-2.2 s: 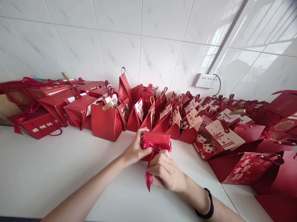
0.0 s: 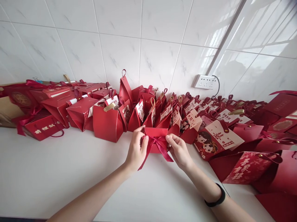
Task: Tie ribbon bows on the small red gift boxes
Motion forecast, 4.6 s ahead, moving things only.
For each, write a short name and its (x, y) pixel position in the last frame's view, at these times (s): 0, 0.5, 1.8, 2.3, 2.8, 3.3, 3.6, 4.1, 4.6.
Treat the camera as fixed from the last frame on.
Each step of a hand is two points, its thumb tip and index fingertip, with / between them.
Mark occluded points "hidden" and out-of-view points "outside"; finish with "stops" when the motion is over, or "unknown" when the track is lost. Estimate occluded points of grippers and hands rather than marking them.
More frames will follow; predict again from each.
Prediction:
left hand: (146, 136)/(146, 141) (146, 135)/(146, 140) (145, 136)/(145, 141) (145, 136)/(145, 142) (145, 136)/(145, 142) (146, 135)/(144, 140) (141, 132)/(139, 134) (138, 129)/(139, 131) (156, 151)/(158, 153)
right hand: (166, 135)/(169, 145) (161, 145)/(168, 137) (172, 140)/(168, 139) (165, 139)/(170, 146) (166, 137)/(169, 145) (157, 158)/(163, 135) (157, 155)/(163, 130) (158, 152)/(168, 127) (156, 154)/(171, 131)

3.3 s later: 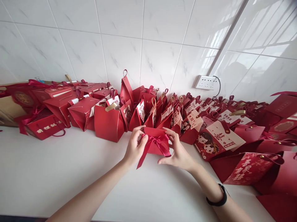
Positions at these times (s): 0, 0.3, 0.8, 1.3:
left hand: (147, 135)/(145, 140) (142, 132)/(140, 134) (139, 129)/(140, 131) (157, 151)/(159, 153)
right hand: (158, 158)/(164, 135) (158, 155)/(164, 130) (159, 152)/(169, 127) (157, 154)/(172, 131)

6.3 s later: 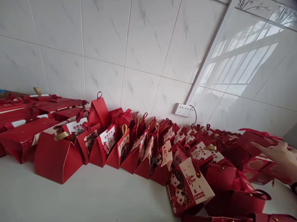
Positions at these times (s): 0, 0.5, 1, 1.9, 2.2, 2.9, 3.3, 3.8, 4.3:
red gift box with gold characters and ribbon bow: (257, 146) (213, 166) (117, 209) (118, 184) (119, 180) (111, 187) (115, 186) (116, 186) (112, 188)

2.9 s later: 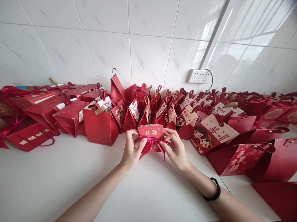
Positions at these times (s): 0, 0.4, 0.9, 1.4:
left hand: (144, 137)/(139, 135) (143, 137)/(142, 143) stops
right hand: (161, 141)/(165, 144) (165, 134)/(167, 141) (166, 133)/(167, 140) (156, 150)/(163, 124)

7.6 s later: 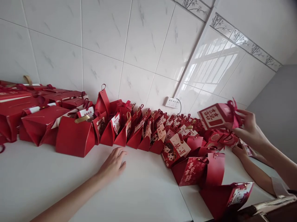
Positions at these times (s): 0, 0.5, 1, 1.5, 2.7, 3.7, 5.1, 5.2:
red gift box with white panel, cord handles and ribbon: hidden (127, 151) (132, 152) (127, 160) (135, 162) (128, 162) (132, 165) (133, 165)
left hand: (126, 162)/(128, 157) (117, 144)/(119, 140) (125, 155)/(126, 145) (119, 145)/(110, 156) unknown

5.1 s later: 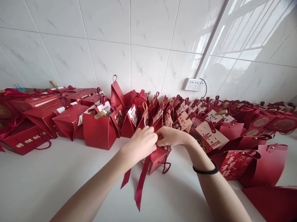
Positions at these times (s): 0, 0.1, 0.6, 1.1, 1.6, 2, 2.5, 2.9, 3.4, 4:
left hand: (151, 142)/(151, 147) (151, 143)/(151, 147) (150, 145)/(149, 149) (149, 142)/(151, 145) (150, 140)/(150, 144) (148, 141)/(148, 144) (145, 139)/(146, 143) (146, 144)/(147, 147) (154, 144)/(154, 146) (144, 120)/(140, 127)
right hand: (161, 145)/(161, 146) (162, 145)/(162, 145) (160, 146)/(162, 144) (162, 145)/(160, 143) (161, 144)/(161, 143) (160, 145)/(160, 143) (161, 147)/(163, 146) (159, 152)/(161, 150) (188, 138)/(186, 140) (190, 106)/(190, 113)

